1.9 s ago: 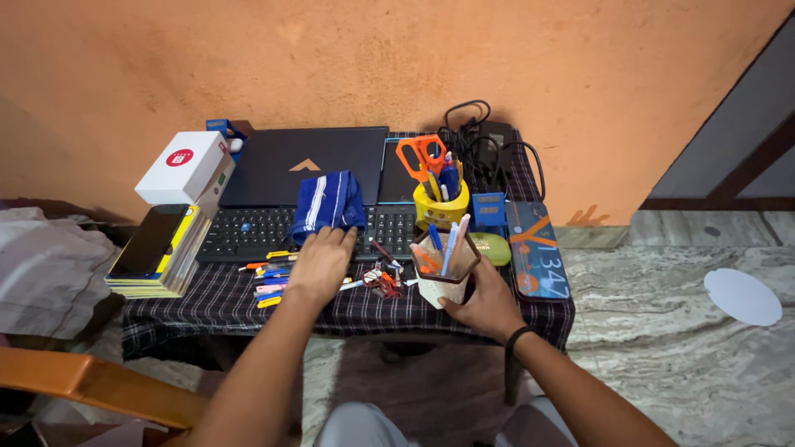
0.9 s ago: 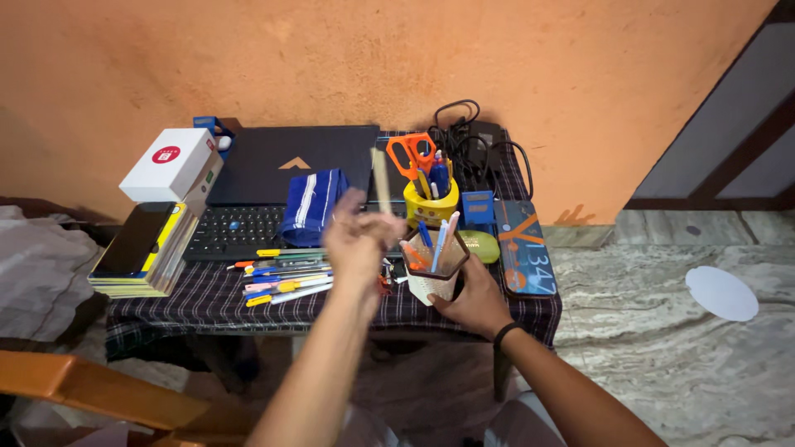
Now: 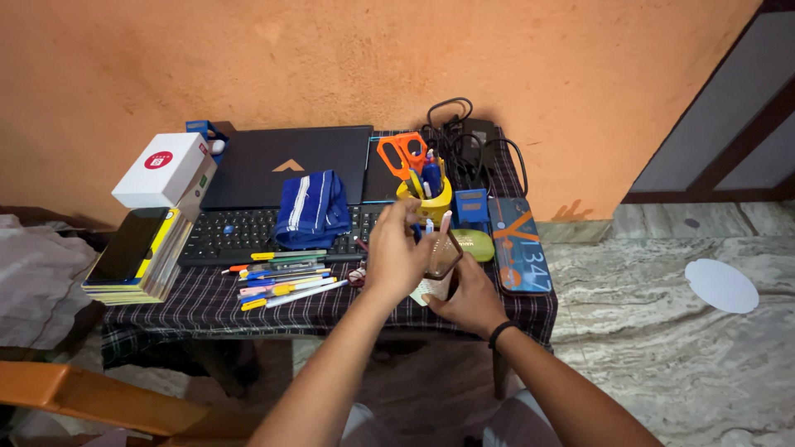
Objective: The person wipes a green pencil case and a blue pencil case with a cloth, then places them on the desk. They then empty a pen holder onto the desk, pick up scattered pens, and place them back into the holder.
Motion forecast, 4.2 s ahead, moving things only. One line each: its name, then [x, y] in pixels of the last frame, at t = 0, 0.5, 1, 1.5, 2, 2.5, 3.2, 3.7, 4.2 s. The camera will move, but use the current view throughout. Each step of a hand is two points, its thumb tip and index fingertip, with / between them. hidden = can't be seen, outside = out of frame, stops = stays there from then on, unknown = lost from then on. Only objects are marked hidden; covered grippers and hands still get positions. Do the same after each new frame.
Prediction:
white pen: [308, 292] [308, 292] [308, 292] [302, 294] [309, 289] [305, 241] [436, 243] stops
clear pen with yellow cap: [277, 298] [277, 298] [277, 298] [277, 298] [277, 298] [277, 298] [277, 298] [295, 285] [295, 263]
left hand: [433, 237]/[417, 205] [441, 238]/[437, 220] [284, 257]/[277, 248] [283, 296]/[262, 309] [286, 291]/[270, 302] [295, 236]/[272, 225] [335, 239]/[319, 227] [291, 281]/[273, 294] [283, 251]/[264, 249]

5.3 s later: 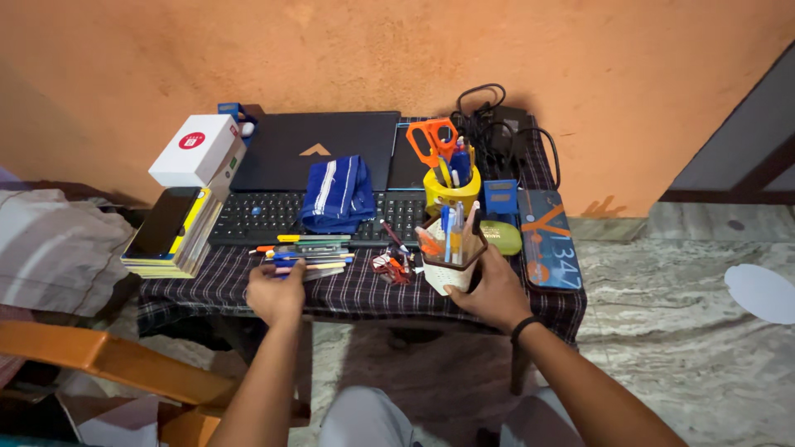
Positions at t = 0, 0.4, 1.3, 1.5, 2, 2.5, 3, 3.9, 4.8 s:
pink pen: [309, 266] [309, 266] [317, 262] [335, 244] [463, 228] [466, 234] stops
clear pen with yellow cap: hidden hidden hidden hidden [303, 283] [303, 283] [307, 278] [434, 216] [467, 231]
left hand: [301, 264]/[274, 269] [290, 271]/[254, 275] [299, 265]/[276, 262] [310, 242]/[297, 238] [459, 222]/[463, 206] [341, 237]/[315, 222] [289, 282]/[268, 288] [427, 219]/[418, 201] [303, 280]/[273, 285]

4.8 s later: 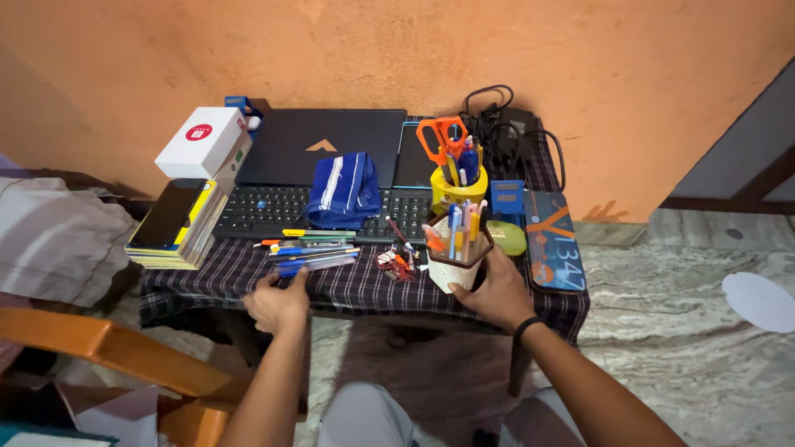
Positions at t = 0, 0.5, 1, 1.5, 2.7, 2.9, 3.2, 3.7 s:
clear pen with blue cap: [316, 266] [321, 269] [389, 207] [479, 234] stops
blue pen: [316, 260] [316, 260] [316, 260] [316, 260] [339, 259] [351, 256] [356, 238] [458, 229]
left hand: [306, 273]/[275, 277] [307, 271]/[285, 279] [369, 211]/[357, 199] [451, 238]/[449, 208] [326, 269]/[302, 272] [331, 266]/[310, 270] [335, 231]/[320, 226] [464, 223]/[459, 212]

